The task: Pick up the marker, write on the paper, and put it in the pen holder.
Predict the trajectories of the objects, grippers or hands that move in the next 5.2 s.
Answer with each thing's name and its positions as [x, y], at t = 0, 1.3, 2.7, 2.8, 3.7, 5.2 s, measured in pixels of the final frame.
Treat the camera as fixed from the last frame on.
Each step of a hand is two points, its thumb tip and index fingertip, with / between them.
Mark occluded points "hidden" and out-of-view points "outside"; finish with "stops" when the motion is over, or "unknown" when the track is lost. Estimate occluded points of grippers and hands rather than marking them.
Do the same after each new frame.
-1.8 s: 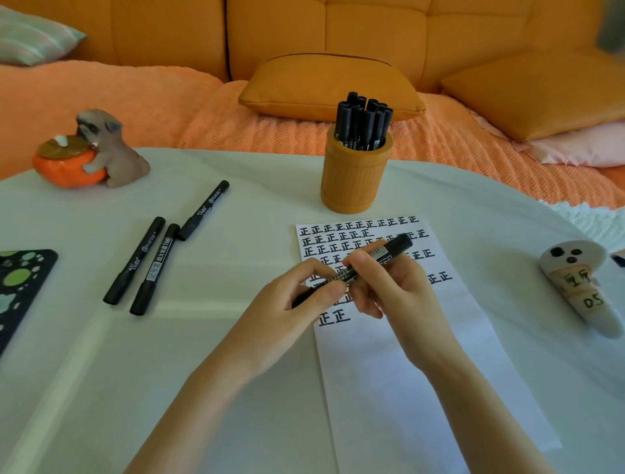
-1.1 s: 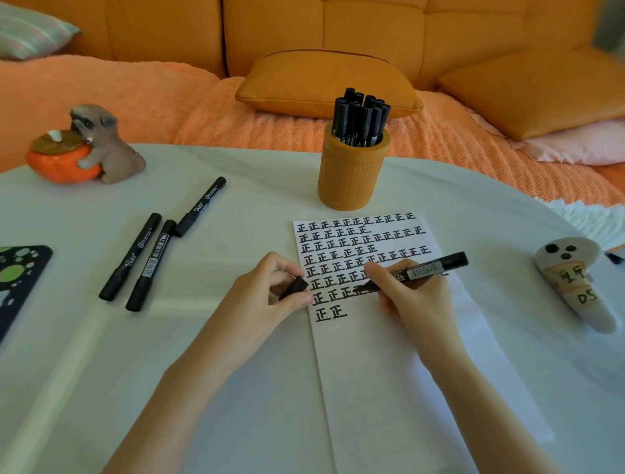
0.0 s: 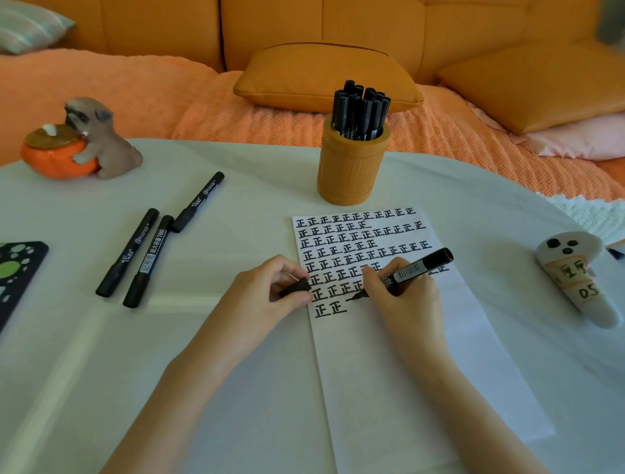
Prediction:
black marker: [401, 276] [404, 274] [402, 277] [400, 278] [408, 274] [385, 264]
left hand: [315, 294]/[311, 280] [315, 294]/[311, 280] [315, 294]/[311, 281] [316, 293]/[312, 280] [315, 294]/[312, 280] [355, 292]/[344, 277]
right hand: [366, 266]/[384, 292] [368, 271]/[383, 293] [366, 273]/[381, 294] [364, 272]/[381, 295] [374, 275]/[395, 295] [361, 248]/[381, 275]

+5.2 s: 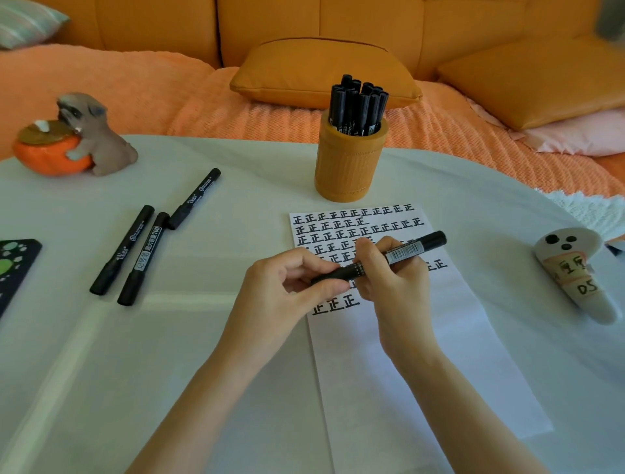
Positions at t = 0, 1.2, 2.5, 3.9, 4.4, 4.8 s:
black marker: [383, 260] [328, 248] [373, 96] [356, 115] stops
black marker: [194, 198] [194, 198] [194, 198] [194, 198] [198, 190] [215, 202]
left hand: [352, 289]/[341, 274] [332, 243]/[322, 242] [302, 237]/[312, 243] [215, 240]/[220, 221] [196, 219]/[195, 193] [200, 215]/[205, 193]
right hand: [359, 245]/[378, 271] [327, 248]/[327, 237] [371, 93]/[379, 58] [348, 225]/[334, 209] [344, 249]/[330, 240] [348, 248]/[333, 240]

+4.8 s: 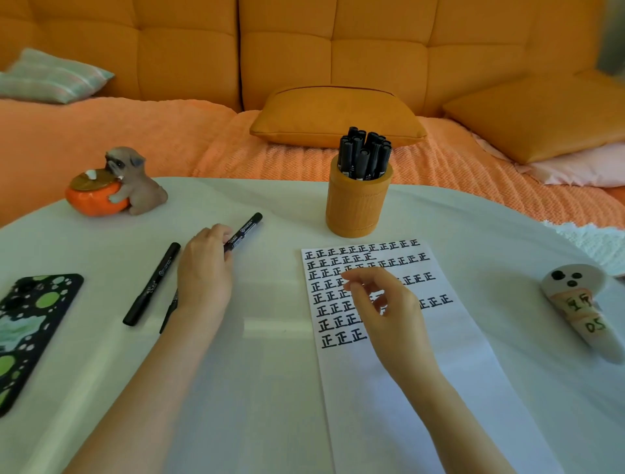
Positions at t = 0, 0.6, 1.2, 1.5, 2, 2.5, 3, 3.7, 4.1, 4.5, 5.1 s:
black marker: [234, 239] [344, 294] [348, 291] [352, 292] [396, 280] [425, 303] [422, 307] stops
left hand: [221, 252]/[226, 231] [328, 316]/[336, 295] [332, 305]/[337, 329] [338, 299]/[337, 330] [315, 308]/[334, 306] [323, 327]/[314, 316] [321, 331]/[320, 319] stops
right hand: [355, 285]/[341, 278] [342, 277]/[345, 294] [335, 286]/[338, 308] [340, 285]/[335, 306] [380, 270]/[386, 285] [386, 285]/[389, 307] [386, 294]/[386, 318] [389, 296]/[390, 320] [387, 295]/[390, 319] [386, 305]/[395, 326] [388, 301]/[395, 327]

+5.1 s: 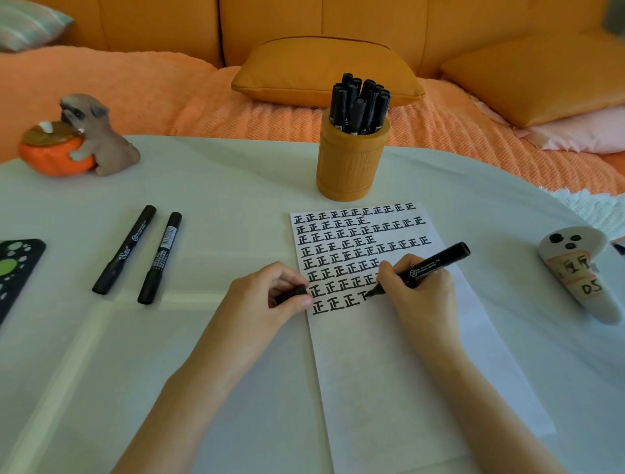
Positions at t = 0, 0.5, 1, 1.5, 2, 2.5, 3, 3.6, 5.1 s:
black marker: [417, 271] [416, 272] [414, 274] [415, 273] [414, 273] [421, 271] [435, 264] [398, 261] [317, 251]
left hand: [313, 297]/[311, 285] [313, 297]/[312, 285] [313, 297]/[311, 285] [312, 296]/[312, 285] [313, 298]/[311, 285] [314, 299]/[312, 287] [315, 294]/[315, 283] [338, 292]/[324, 275] [323, 243]/[313, 248]
right hand: [383, 265]/[389, 291] [380, 263]/[384, 289] [379, 267]/[387, 290] [380, 269]/[386, 293] [379, 270]/[389, 292] [389, 273]/[402, 292] [390, 245]/[398, 260] [372, 235]/[373, 262] [317, 256]/[316, 240]

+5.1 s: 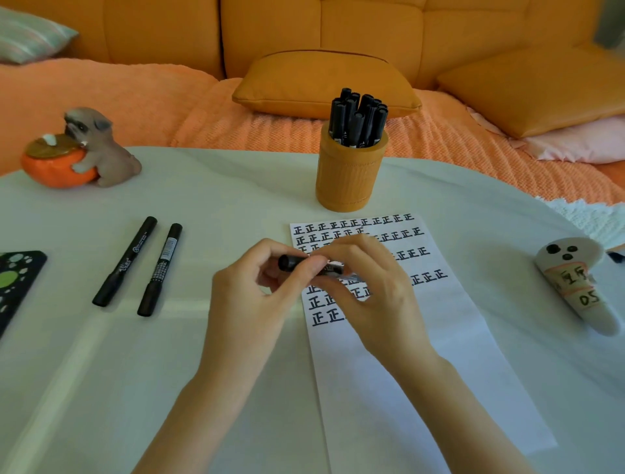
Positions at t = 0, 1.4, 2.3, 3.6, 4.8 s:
black marker: [317, 266] [371, 123] [364, 127] stops
black marker: [160, 269] [160, 269] [160, 269] [337, 270] [433, 263]
left hand: [323, 257]/[313, 261] [299, 254]/[307, 260] [194, 281]/[189, 252] [317, 281]/[324, 297] [311, 294]/[318, 270]
right hand: [316, 269]/[316, 252] [369, 140]/[366, 112] [364, 258]/[348, 249] [346, 249]/[338, 267] [414, 240]/[396, 256]

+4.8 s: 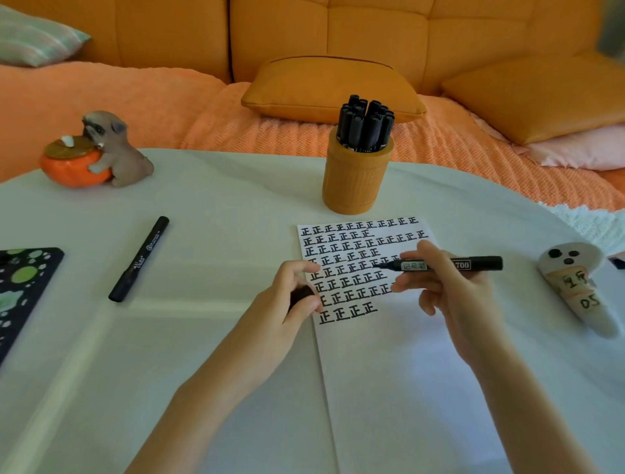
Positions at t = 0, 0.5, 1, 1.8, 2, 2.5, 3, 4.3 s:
black marker: [438, 264] [440, 280] [433, 283] stops
left hand: [319, 293]/[326, 270] [325, 308]/[326, 298] stops
right hand: [419, 242]/[401, 257] [400, 267]/[414, 293] [398, 271]/[409, 294] [405, 271]/[417, 295] [401, 271]/[412, 295] [403, 280]/[415, 299] [402, 273]/[414, 296] [400, 279]/[416, 301]

